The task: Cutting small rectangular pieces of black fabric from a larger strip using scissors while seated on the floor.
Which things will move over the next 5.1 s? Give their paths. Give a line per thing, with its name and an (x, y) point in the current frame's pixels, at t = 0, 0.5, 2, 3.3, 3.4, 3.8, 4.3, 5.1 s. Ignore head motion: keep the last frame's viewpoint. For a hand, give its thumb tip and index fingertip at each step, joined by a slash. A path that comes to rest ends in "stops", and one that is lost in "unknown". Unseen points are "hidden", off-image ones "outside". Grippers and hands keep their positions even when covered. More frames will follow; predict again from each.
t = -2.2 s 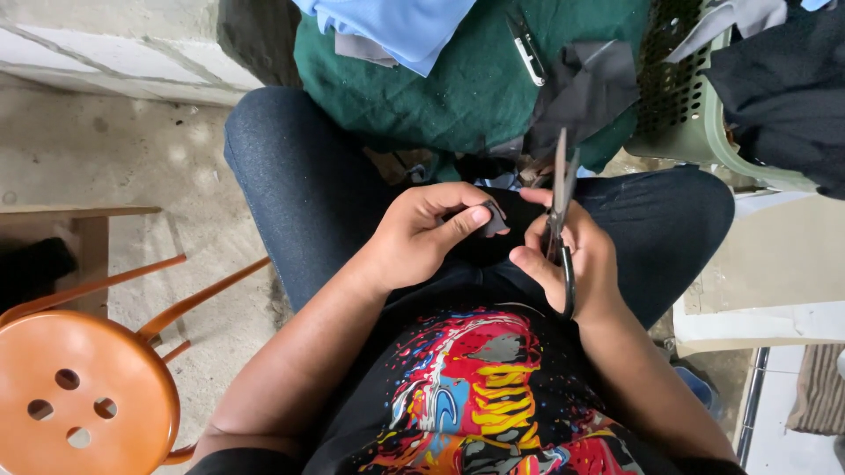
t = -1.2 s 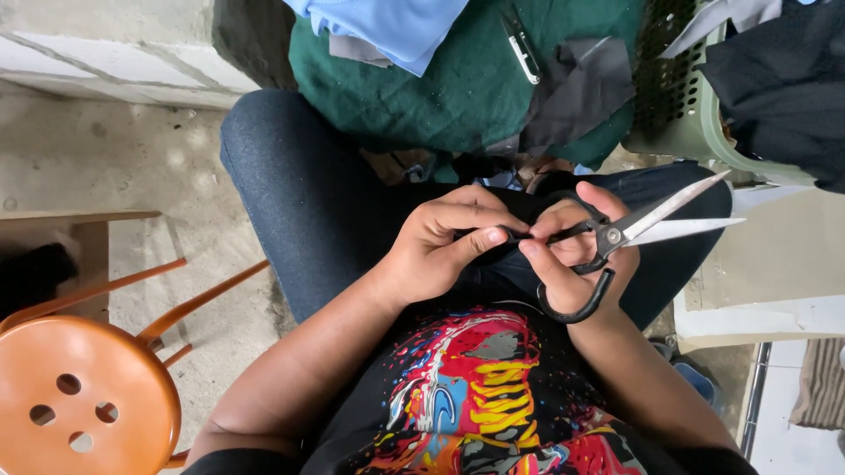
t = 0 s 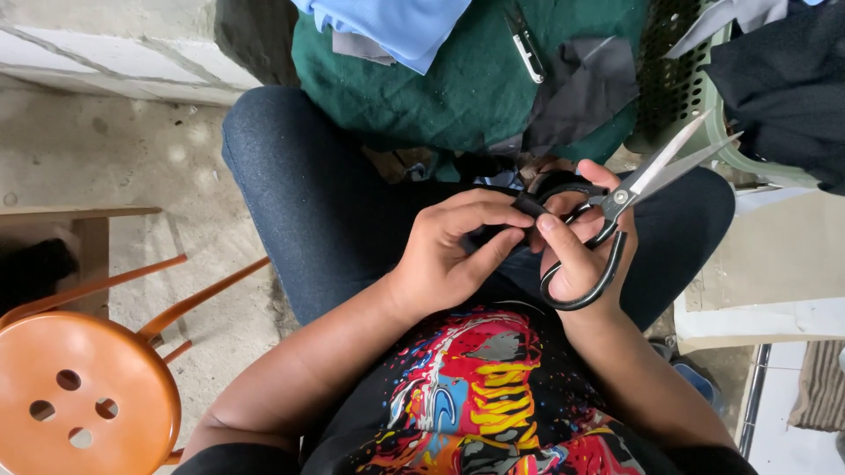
black-handled scissors: (618, 199) (615, 207) (527, 252) (521, 252) (520, 252) (524, 248) (520, 254) (518, 253)
black fabric strip: (526, 208) (522, 218) (468, 218) (462, 219) (463, 218) (459, 214) stops
left hand: (522, 231)/(532, 221) (517, 227)/(521, 218) (499, 221)/(498, 215) (494, 222)/(494, 217) (492, 222)/(493, 217) (485, 215)/(484, 210) (481, 212)/(478, 205) (479, 211)/(478, 205)
right hand: (541, 219)/(586, 166) (533, 229)/(579, 172) (516, 299)/(507, 269) (506, 312)/(495, 242) (505, 309)/(494, 243) (517, 319)/(494, 243) (519, 315)/(489, 241) (510, 310)/(490, 246)

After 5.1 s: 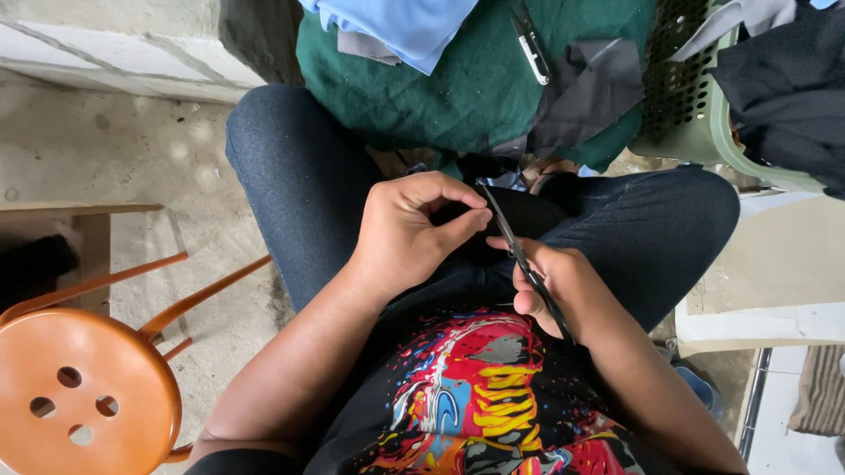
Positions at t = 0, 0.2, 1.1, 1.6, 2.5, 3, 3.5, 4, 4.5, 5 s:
left hand: (482, 214)/(482, 208) (481, 215)/(482, 208) (480, 215)/(480, 208) (480, 215)/(480, 208) (477, 215)/(480, 207) (474, 214)/(477, 206) (485, 220)/(462, 185) (490, 228)/(469, 194) stops
right hand: (512, 313)/(492, 249) (512, 313)/(494, 250) (518, 324)/(493, 247) (508, 323)/(492, 249) (519, 327)/(490, 249) (496, 315)/(491, 250) (513, 334)/(509, 218) (486, 329)/(519, 209) (483, 329)/(518, 211) (485, 312)/(523, 213)

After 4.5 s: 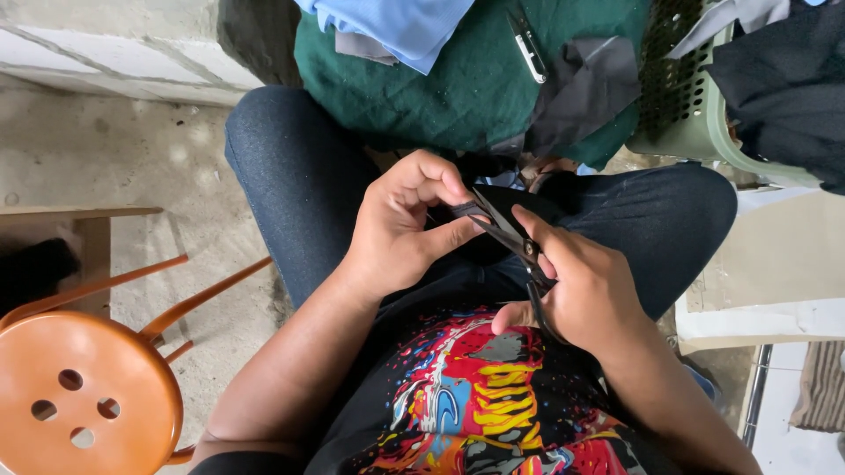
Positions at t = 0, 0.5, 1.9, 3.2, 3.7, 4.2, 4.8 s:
left hand: (484, 225)/(462, 195) (483, 228)/(460, 197) (480, 231)/(459, 200) (478, 224)/(458, 186) (473, 222)/(455, 188) (475, 221)/(455, 188) (468, 219)/(450, 189)
right hand: (480, 329)/(514, 211) (482, 312)/(519, 213) (475, 305)/(518, 209) (480, 292)/(523, 208) (480, 289)/(524, 208) (480, 287)/(525, 207) (482, 282)/(522, 203)

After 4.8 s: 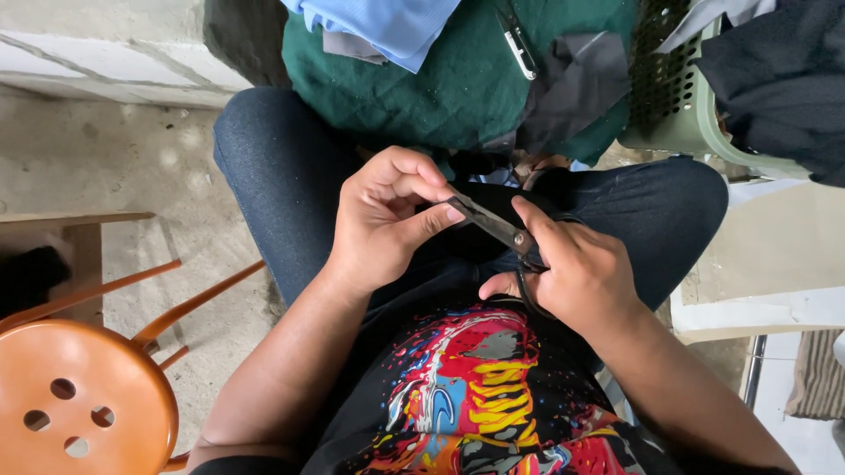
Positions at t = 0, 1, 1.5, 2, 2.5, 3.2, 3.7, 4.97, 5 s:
black-handled scissors: (520, 240) (521, 237) (522, 236) (523, 235) (567, 196) (583, 168) (584, 172) (531, 270) (531, 270)
black fabric strip: (456, 207) (458, 207) (466, 207) (466, 209) (485, 209) (496, 224) (501, 217) (469, 229) (468, 229)
left hand: (458, 214)/(439, 185) (458, 214)/(439, 184) (467, 213)/(446, 185) (470, 213)/(449, 185) (482, 210)/(462, 191) (487, 214)/(486, 212) (498, 222)/(500, 215) (500, 236)/(494, 228) (500, 237)/(493, 228)
right hand: (474, 278)/(513, 198) (481, 279)/(515, 198) (481, 313)/(507, 202) (481, 291)/(511, 205) (503, 238)/(527, 167) (517, 215)/(537, 149) (516, 215)/(539, 155) (539, 356)/(522, 306) (538, 354)/(523, 306)

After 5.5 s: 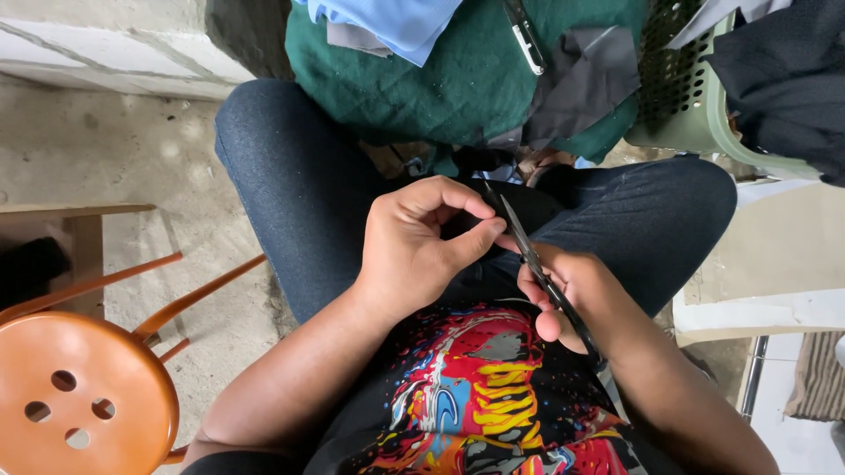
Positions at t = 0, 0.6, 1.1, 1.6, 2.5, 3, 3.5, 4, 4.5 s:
left hand: (501, 231)/(495, 219) (504, 226)/(496, 213) (503, 224)/(493, 213) (490, 218)/(481, 206) (485, 221)/(477, 209) (502, 226)/(495, 214) (491, 224)/(484, 212) stops
right hand: (535, 347)/(525, 303) (525, 333)/(524, 304) (512, 327)/(523, 302) (516, 317)/(500, 253) (498, 300)/(505, 253) (521, 347)/(502, 249) (499, 322)/(505, 247) (507, 341)/(501, 246) (521, 343)/(507, 248)

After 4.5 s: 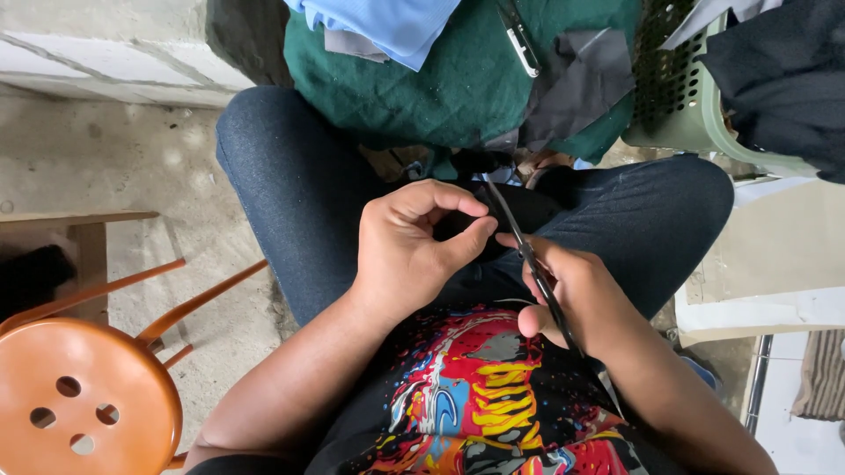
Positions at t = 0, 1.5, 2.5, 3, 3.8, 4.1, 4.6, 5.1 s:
black-handled scissors: (529, 257) (548, 264) (541, 263) (543, 260) (538, 275) (537, 275) (564, 224) (493, 213)
black fabric strip: (459, 222) (494, 223) (474, 238) (496, 232) (475, 248) (473, 249) (482, 237) (427, 239)
left hand: (484, 226)/(479, 213) (506, 251)/(493, 233) (501, 256)/(494, 245) (497, 256)/(492, 243) (495, 267)/(497, 252) (486, 268)/(490, 251) (499, 273)/(488, 231) (398, 212)/(368, 180)
right hand: (518, 343)/(504, 248) (500, 359)/(513, 226) (491, 335)/(534, 231) (496, 319)/(537, 231) (543, 368)/(533, 308) (542, 363)/(512, 273) (543, 288)/(526, 202) (472, 271)/(457, 203)

